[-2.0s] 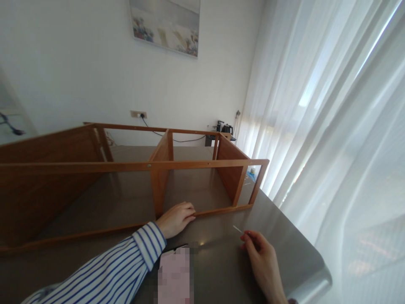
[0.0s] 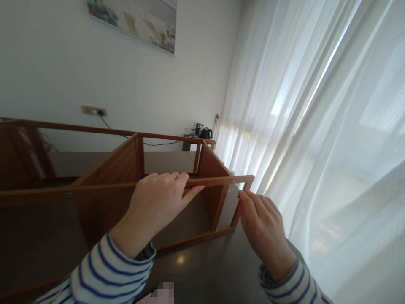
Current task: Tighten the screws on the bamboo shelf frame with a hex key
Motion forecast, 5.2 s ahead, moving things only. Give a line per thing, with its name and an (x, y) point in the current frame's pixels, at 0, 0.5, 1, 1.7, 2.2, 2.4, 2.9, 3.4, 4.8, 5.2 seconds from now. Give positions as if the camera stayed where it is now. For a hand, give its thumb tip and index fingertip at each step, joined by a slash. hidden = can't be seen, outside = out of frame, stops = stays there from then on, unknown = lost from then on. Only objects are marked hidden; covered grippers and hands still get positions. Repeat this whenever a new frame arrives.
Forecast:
bamboo shelf frame: (110, 187) (110, 187) (109, 187) (110, 187) (110, 188) (108, 189) (114, 189) (112, 186) (120, 184) (121, 184)
small metal hex key: (237, 187) (237, 188) (236, 187) (237, 187) (238, 190) (236, 203) (229, 258) (227, 254) (224, 229) (225, 228)
left hand: (200, 189)/(181, 189) (200, 188)/(180, 188) (200, 189)/(180, 188) (199, 188)/(180, 188) (200, 188)/(182, 189) (200, 189)/(188, 185) (189, 247)/(182, 238) (190, 240)/(184, 244) (196, 233)/(189, 236) (197, 233)/(190, 237)
right hand: (243, 204)/(238, 194) (240, 202)/(238, 197) (236, 198)/(245, 206) (235, 196)/(244, 205) (242, 201)/(245, 206) (245, 213)/(253, 225) (235, 258)/(239, 268) (237, 262)/(236, 271) (232, 243)/(228, 247) (229, 242)/(225, 247)

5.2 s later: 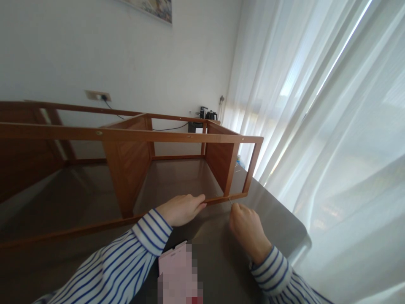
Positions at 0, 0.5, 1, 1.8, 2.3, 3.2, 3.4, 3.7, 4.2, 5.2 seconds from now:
right hand: (236, 213)/(232, 218) (233, 205)/(229, 211) (234, 210)/(235, 216) (232, 201)/(229, 206) (234, 199)/(234, 203) (234, 212)/(228, 208) (236, 209)/(231, 209) (240, 206)/(234, 207) (241, 208)/(238, 206) (236, 208)/(232, 214)

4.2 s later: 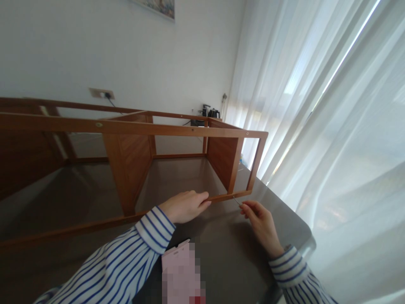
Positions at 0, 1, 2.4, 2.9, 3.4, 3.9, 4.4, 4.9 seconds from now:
left hand: (211, 203)/(203, 207) (210, 205)/(200, 210) (224, 189)/(225, 194) (229, 192)/(226, 186) (234, 199)/(233, 195) (232, 199)/(233, 190) (235, 198)/(234, 195) (236, 197)/(234, 196)
right hand: (245, 207)/(242, 205) (239, 207)/(235, 213) (237, 203)/(231, 210) (237, 202)/(232, 209) (238, 201)/(232, 207) (237, 203)/(232, 208) (238, 201)/(234, 206) (239, 200)/(235, 202)

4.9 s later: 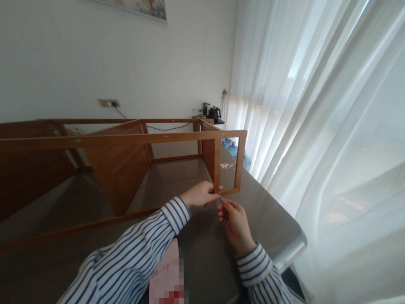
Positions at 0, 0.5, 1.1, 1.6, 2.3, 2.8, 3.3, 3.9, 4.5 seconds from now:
small metal hex key: (221, 199) (221, 199) (222, 200) (223, 199) (223, 199) (222, 200) (222, 201) (221, 200) (228, 208)
right hand: (224, 201)/(222, 202) (222, 210)/(220, 200) (224, 207)/(224, 216) (225, 202)/(220, 214) (228, 202)/(223, 203) (225, 209)/(223, 213) (224, 203)/(220, 211) (223, 201)/(220, 207) (229, 210)/(226, 214)

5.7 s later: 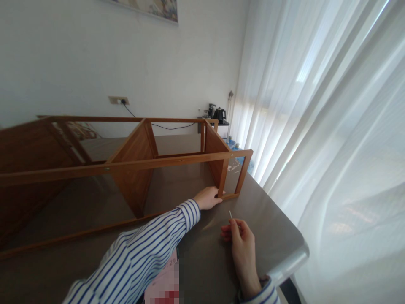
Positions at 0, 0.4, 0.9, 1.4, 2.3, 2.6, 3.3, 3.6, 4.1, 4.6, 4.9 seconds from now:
bamboo shelf frame: (135, 165) (135, 169) (126, 173) (130, 171) (157, 165) (162, 165) (110, 178) (100, 177) (92, 178) (88, 177) (84, 178)
small metal hex key: (231, 216) (230, 217) (180, 210) hidden hidden hidden outside outside outside outside outside
left hand: (223, 201)/(226, 194) (211, 212)/(216, 201) (14, 228)/(7, 239) outside (60, 258)/(32, 250) (81, 270)/(58, 254) (20, 264)/(41, 223) (20, 264)/(41, 225) (17, 264)/(39, 227) (13, 263)/(40, 232) (12, 261)/(40, 234)
right hand: (232, 220)/(228, 225) (229, 222)/(227, 225) (179, 221)/(178, 214) (123, 202)/(135, 205) (190, 177)/(195, 178) (200, 176)/(203, 172) outside outside outside outside outside

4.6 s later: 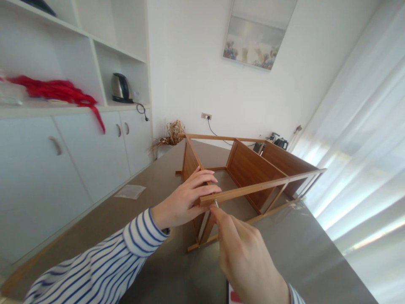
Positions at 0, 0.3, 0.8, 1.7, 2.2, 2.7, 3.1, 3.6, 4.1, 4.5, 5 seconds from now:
small metal hex key: (216, 204) (216, 203) (216, 203) (217, 205) (217, 205) (217, 205) (218, 205) (218, 206) (214, 220) (250, 228) (253, 238)
right hand: (226, 229)/(211, 212) (224, 228)/(211, 209) (224, 227)/(212, 210) (224, 227)/(221, 211) (221, 224)/(220, 213) (220, 223)/(220, 214) (221, 224)/(221, 213) (219, 222)/(220, 216) (223, 236)/(221, 223) (259, 240)/(257, 238) (264, 247)/(262, 249)

